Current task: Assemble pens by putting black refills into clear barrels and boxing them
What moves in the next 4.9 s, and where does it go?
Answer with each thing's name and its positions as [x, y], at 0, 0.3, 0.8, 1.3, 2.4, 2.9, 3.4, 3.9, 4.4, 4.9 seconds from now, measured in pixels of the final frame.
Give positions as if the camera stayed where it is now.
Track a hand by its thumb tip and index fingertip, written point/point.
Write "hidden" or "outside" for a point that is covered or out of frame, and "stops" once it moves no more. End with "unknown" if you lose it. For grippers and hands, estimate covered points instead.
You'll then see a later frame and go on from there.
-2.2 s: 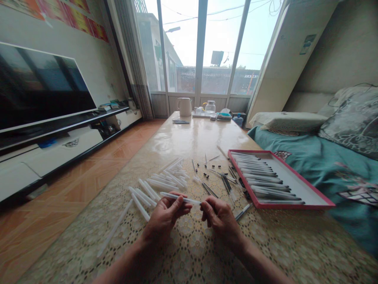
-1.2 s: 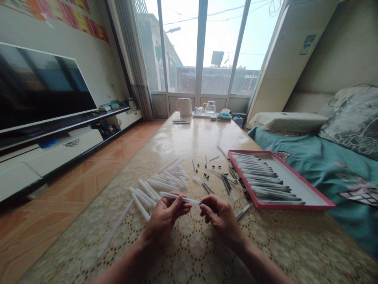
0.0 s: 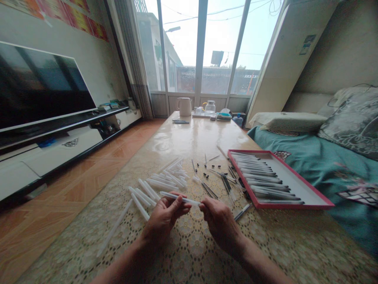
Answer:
clear pen with black end: [182, 200] [182, 199] [183, 200] [183, 200] [201, 192] [216, 186] [210, 196] [209, 196] [200, 206] [196, 209]
clear pen cap: [196, 180] [196, 180] [196, 180] [196, 180] [196, 180] [196, 180] [196, 180] [191, 179] [173, 204] [175, 207]
left hand: [184, 198]/[183, 198] [185, 198]/[184, 198] [186, 199]/[185, 199] [185, 200]/[185, 198] [185, 198]/[183, 193] [193, 224]/[203, 213] [192, 181]/[198, 181] [190, 181]/[193, 180] [176, 202]/[175, 203] [178, 203]/[177, 206]
right hand: [201, 204]/[202, 216] [203, 200]/[199, 217] [203, 200]/[204, 218] [202, 201]/[203, 219] [206, 201]/[205, 207] [219, 192]/[215, 196] [216, 201]/[213, 202] [216, 203]/[213, 203] [210, 215]/[207, 215] [210, 218]/[204, 217]

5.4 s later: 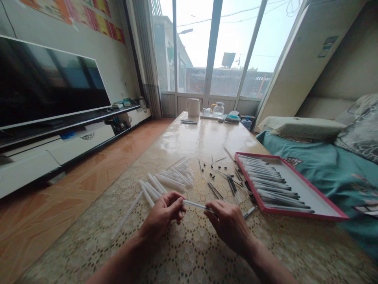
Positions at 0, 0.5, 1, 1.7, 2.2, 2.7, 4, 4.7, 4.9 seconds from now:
clear pen with black end: [202, 207] [201, 210] [200, 214] [230, 182] [281, 196] [282, 203] [288, 207] stops
clear pen barrel: hidden hidden hidden hidden hidden hidden [194, 185] [187, 201] [184, 199]
left hand: [185, 199]/[184, 201] [188, 203]/[186, 205] [188, 207]/[187, 209] [186, 196]/[184, 190] [188, 197]/[187, 193] [187, 198]/[187, 194] [176, 191]/[175, 190] [191, 201]/[192, 198] [184, 195]/[184, 196]
right hand: [208, 211]/[207, 214] [206, 214]/[210, 224] [205, 216]/[209, 231] [236, 190]/[230, 187] [289, 198]/[280, 196] [292, 202]/[285, 199] [205, 193]/[202, 193] [208, 203]/[205, 204] [223, 195]/[221, 195]

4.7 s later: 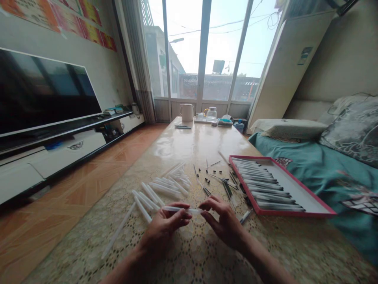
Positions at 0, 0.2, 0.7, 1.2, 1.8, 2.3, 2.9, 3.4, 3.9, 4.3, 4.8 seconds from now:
clear pen barrel: [182, 210] [179, 208] [170, 202] [169, 201] [170, 200] [174, 205] [174, 205] [177, 206] stops
black pen refill: [209, 193] [209, 193] [210, 191] [196, 204] [174, 200] hidden hidden hidden hidden hidden hidden
small black pen end plug: hidden hidden [207, 181] [207, 181] [207, 181] [207, 181] [208, 183] [200, 209] stops
left hand: [187, 210]/[187, 206] [180, 203]/[180, 205] [173, 200]/[174, 199] [169, 200]/[170, 200] [171, 203]/[171, 199] [178, 204]/[177, 203] [178, 203]/[177, 203] [182, 206]/[183, 203] stops
right hand: [204, 210]/[201, 211] [219, 200]/[217, 200] [220, 198]/[217, 199] [212, 208]/[205, 209] [220, 196]/[215, 201] [214, 197]/[211, 198] [210, 184]/[209, 186] [200, 212]/[202, 209] stops

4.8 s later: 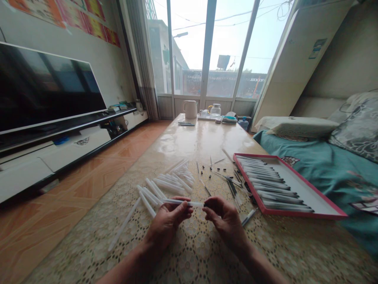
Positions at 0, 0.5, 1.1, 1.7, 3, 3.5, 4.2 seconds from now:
right hand: [204, 209]/[205, 208] [203, 208]/[204, 208] [203, 208]/[203, 209] [206, 206]/[204, 210] [210, 205]/[212, 221] [210, 206]/[208, 217] [209, 206]/[211, 219]

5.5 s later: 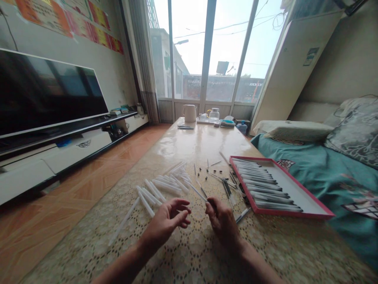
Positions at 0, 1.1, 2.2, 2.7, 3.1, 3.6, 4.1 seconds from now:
clear pen barrel: [197, 192] [206, 196] [193, 213] [195, 216] [196, 214] [240, 183] [250, 163]
clear pen cap: hidden [185, 187] [179, 209] [181, 212] [181, 210] hidden hidden
left hand: [191, 213]/[191, 207] [183, 185]/[183, 183] [183, 204]/[180, 210] [186, 210]/[182, 213] [188, 209]/[186, 203] [185, 204]/[182, 197] [186, 204]/[185, 201]
right hand: [207, 203]/[204, 206] [212, 203]/[208, 202] [201, 217]/[202, 222] [201, 219]/[204, 227] [203, 216]/[205, 222] [247, 189]/[243, 191] [255, 165]/[255, 164]

